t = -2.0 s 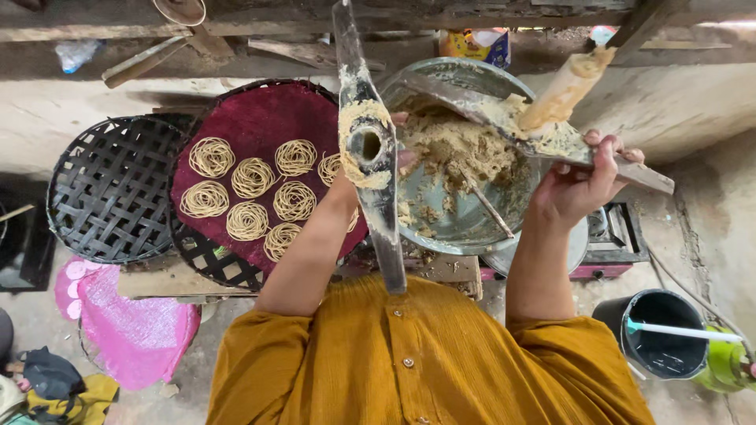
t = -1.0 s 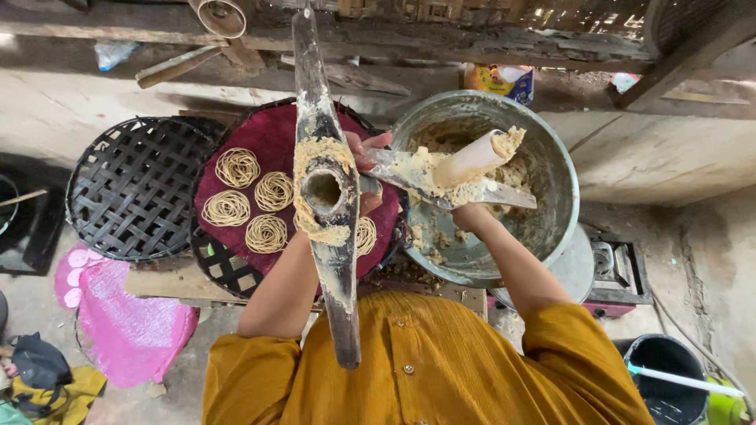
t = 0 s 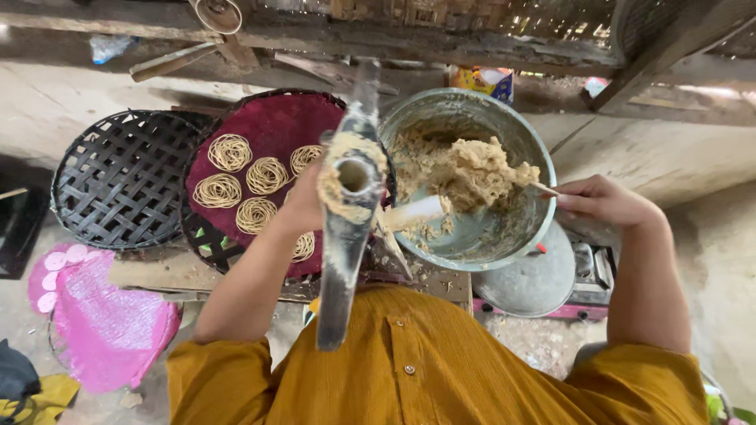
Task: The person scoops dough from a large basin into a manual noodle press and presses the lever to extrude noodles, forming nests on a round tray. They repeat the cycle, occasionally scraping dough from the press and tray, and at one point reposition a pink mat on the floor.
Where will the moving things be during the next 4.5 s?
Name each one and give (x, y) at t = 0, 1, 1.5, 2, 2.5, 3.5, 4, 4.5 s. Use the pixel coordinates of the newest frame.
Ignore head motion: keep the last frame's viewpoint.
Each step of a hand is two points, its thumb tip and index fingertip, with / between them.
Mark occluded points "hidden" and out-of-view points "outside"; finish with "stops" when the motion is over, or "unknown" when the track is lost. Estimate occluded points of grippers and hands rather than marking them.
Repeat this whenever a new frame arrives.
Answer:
noodle press barrel with dark wooden handles: (352, 179) (406, 165) (418, 179) (409, 171) (391, 160) (413, 154) (426, 146) (435, 134)
wooden press plunger with white piston: (399, 222) (418, 212) (398, 223) (398, 220) (408, 209) (428, 205) (438, 196) (433, 199)
long wooden dough spatula: (526, 181) (556, 193) (483, 183) (508, 162) (504, 166) (474, 147) (469, 168) (468, 154)
left hand: (368, 206)/(366, 165) (400, 166)/(396, 156) (406, 174)/(402, 161) (398, 168)/(394, 159) (391, 162)/(384, 154) (404, 156)/(401, 148) (416, 145)/(411, 135) (425, 146)/(414, 135)
right hand: (558, 205)/(546, 201) (553, 160)/(575, 158) (481, 174)/(473, 167) (511, 163)/(529, 151) (528, 170)/(543, 150) (508, 162)/(523, 148) (492, 178)/(507, 172) (485, 167)/(497, 161)

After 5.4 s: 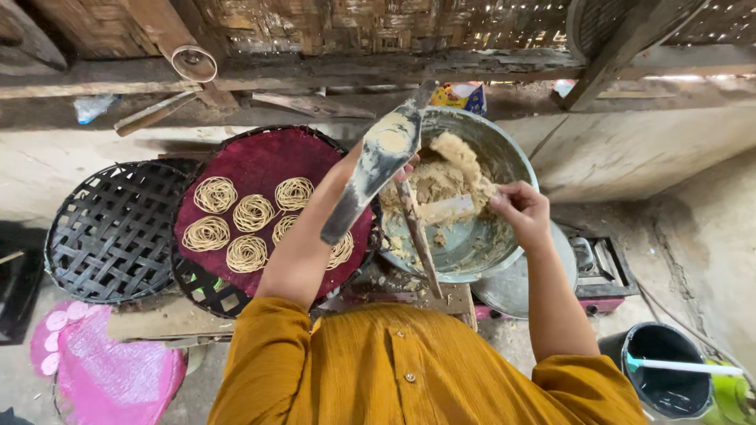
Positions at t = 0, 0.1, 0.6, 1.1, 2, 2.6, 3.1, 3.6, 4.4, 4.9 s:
noodle press barrel with dark wooden handles: (386, 148) (383, 152) (427, 172) (413, 163) (315, 120) (284, 131) (337, 162) (376, 193) (255, 209) (316, 195)
wooden press plunger with white piston: (423, 215) (419, 222) (447, 221) (435, 225) (410, 210) (385, 212) (414, 155) (404, 121) (383, 239) (379, 173)
long wooden dough spatula: (482, 185) (497, 178) (481, 181) (500, 172) (526, 177) (465, 223) (462, 210) (448, 206) (472, 226) (472, 226)
left hand: (402, 155)/(413, 142) (402, 175)/(411, 148) (421, 176)/(410, 158) (414, 173)/(412, 161) (352, 156)/(359, 135) (310, 162)/(318, 138) (346, 132)/(356, 114) (379, 171)/(365, 143) (279, 235)/(278, 170) (323, 215)/(312, 197)
right hand: (495, 199)/(498, 191) (505, 195)/(508, 187) (492, 196)/(506, 185) (510, 193)/(517, 187) (534, 193)/(542, 183) (476, 235)/(483, 223) (472, 232)/(474, 228) (460, 227)/(465, 223) (450, 243)/(377, 264) (383, 235)/(400, 158)

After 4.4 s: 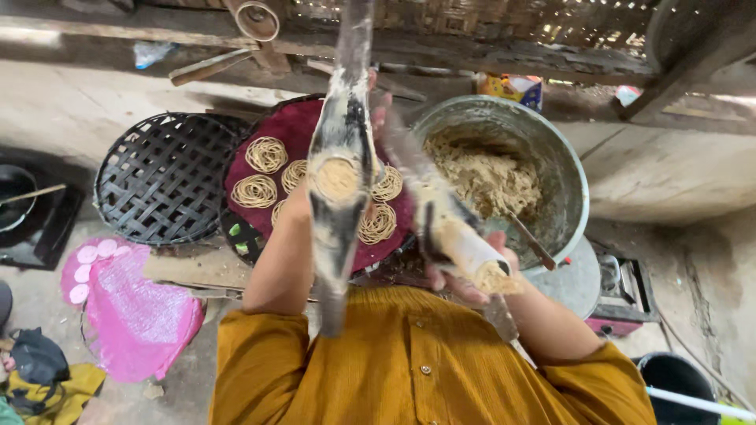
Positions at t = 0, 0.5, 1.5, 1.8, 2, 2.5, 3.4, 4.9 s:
noodle press barrel with dark wooden handles: (339, 175) (378, 171) (297, 297) (310, 309) (331, 283) (394, 208) (387, 167) (382, 126)
wooden press plunger with white piston: (446, 224) (460, 157) (195, 286) (201, 297) (261, 247) (442, 167) (423, 151) (406, 108)
left hand: (357, 205)/(369, 139) (382, 192)/(374, 172) (247, 259)/(220, 231) (251, 259)/(235, 237) (307, 234)/(289, 222) (342, 147)/(362, 48) (268, 49)/(321, 24) (270, 10)/outside
right hand: (518, 238)/(436, 249) (449, 221)/(489, 143) (425, 167)/(420, 171) (413, 232)/(408, 233) (419, 260)/(408, 268) (530, 243)/(454, 233) (497, 206)/(477, 212) (460, 146)/(449, 159)

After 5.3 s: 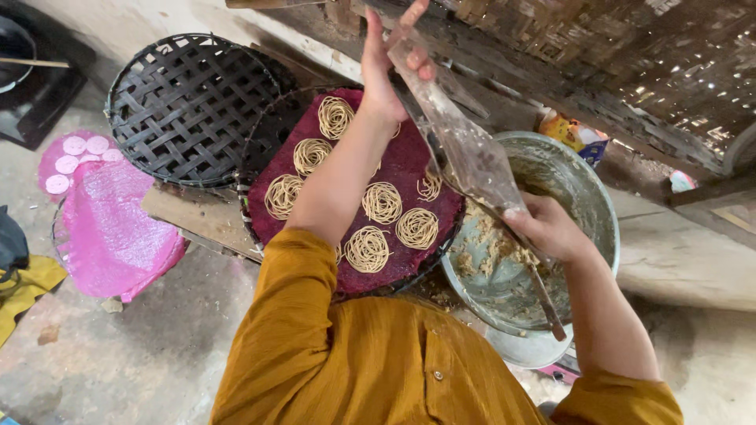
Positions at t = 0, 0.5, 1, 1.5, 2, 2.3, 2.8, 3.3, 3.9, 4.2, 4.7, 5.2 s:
noodle press barrel with dark wooden handles: (439, 163) (422, 158) (447, 179) (434, 137) (415, 125) hidden hidden hidden hidden (424, 322) (454, 344) (434, 315)
wooden press plunger with white piston: (472, 159) (454, 159) (475, 179) (457, 120) (441, 104) (448, 109) (441, 132) (432, 120) (524, 328) (487, 360) (457, 330) (427, 310)
left hand: (366, 20)/(424, 8) (344, 21)/(405, 8) (389, 56)/(441, 52) outside outside (352, 2)/outside (354, 26)/(391, 9) (348, 19)/(385, 4) (205, 172)/(217, 154) (268, 178)/(262, 176) (273, 175)/(260, 173) (269, 166)/(256, 159)
right hand: (511, 218)/(503, 209) (494, 221)/(491, 210) (512, 237)/(507, 218) (502, 165)/(496, 174) (489, 154)/(492, 153) (493, 160)/(500, 139) (486, 179)/(488, 161) (473, 171)/(478, 162) (560, 390)/(562, 354) (548, 411)/(550, 382) (485, 383)/(491, 360) (444, 341)/(456, 317)

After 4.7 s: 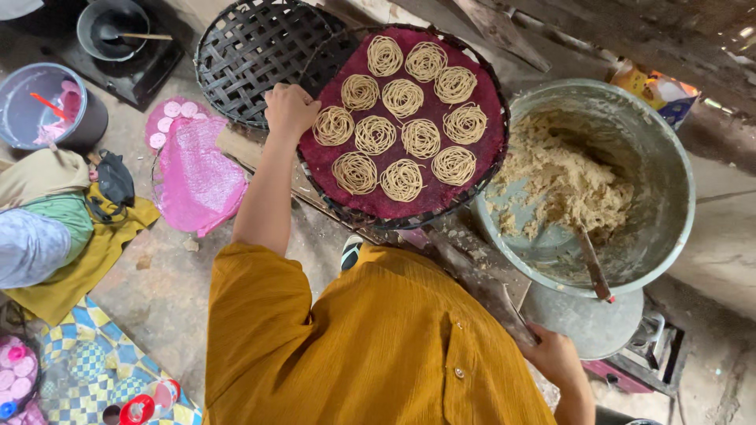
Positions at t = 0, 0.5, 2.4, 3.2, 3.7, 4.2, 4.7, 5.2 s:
noodle press barrel with dark wooden handles: (484, 289) (464, 253) hidden (401, 234) (401, 234) (401, 234) (426, 244) (423, 198)
wooden press plunger with white piston: (490, 277) (458, 249) hidden (396, 246) (396, 246) (396, 246) (416, 253) (454, 300)
round woven tray with maroon liner and noodle nests: (402, 125) (403, 123) (366, 96) stops
pink mesh mat: (198, 175) (198, 175) (188, 165) (302, 21) (377, 95) (372, 95) (364, 86) (364, 86)
left hand: (320, 104)/(308, 102) (315, 90)/(304, 83) (192, 164)/(192, 159) (327, 89)/(382, 47) (411, 180)/(449, 143) (403, 133)/(414, 84) (294, 92)/(283, 96) (328, 80)/(323, 57)
right hand: (517, 342)/(528, 322) (476, 291)/(492, 270) (367, 267)/(378, 260) (403, 307)/(409, 297) (445, 263)/(455, 249) (438, 251)/(456, 214) (441, 295)/(463, 276) (449, 349)/(480, 334)

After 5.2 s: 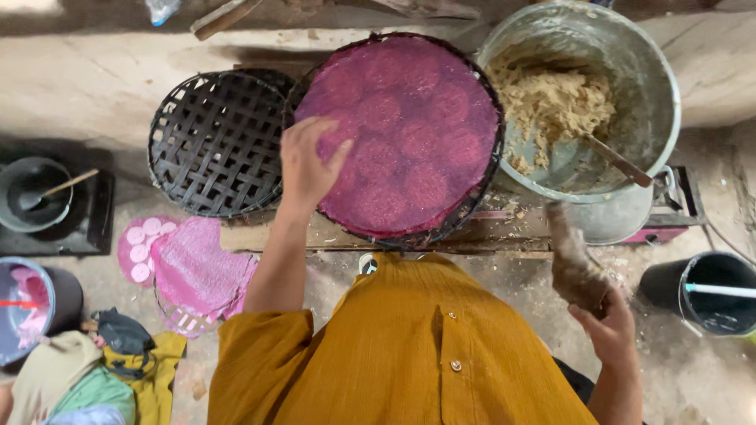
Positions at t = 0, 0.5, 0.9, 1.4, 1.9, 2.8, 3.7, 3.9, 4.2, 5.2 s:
noodle press barrel with dark wooden handles: (524, 203) (558, 132) (614, 107) (657, 48) (609, 8) (541, 38) (610, 66) (583, 59) (565, 50) (572, 57)
wooden press plunger with white piston: (576, 269) (592, 137) outside outside (692, 5) (615, 59) (633, 73) (617, 68) (590, 61) (590, 66)
long wooden dough spatula: (614, 158) (614, 158) (614, 158) (614, 158) (559, 150) (522, 143) outside (736, 36) outside (742, 14)
left hand: (350, 141)/(335, 124) (555, 99)/(559, 80) (538, 107)/(538, 102) (565, 110)/(576, 68) (549, 73)/(557, 41) (511, 88)/(507, 57) (552, 76)/(553, 56) (537, 72)/(531, 54) (518, 70)/(512, 49) (526, 67)/(523, 46)
right hand: (574, 309)/(586, 280) (634, 113)/(630, 106) (625, 112)/(692, 62) outside (570, 170)/(568, 159) (525, 154)/(515, 150) outside (660, 45)/(648, 28) outside (717, 35)/(729, 13)

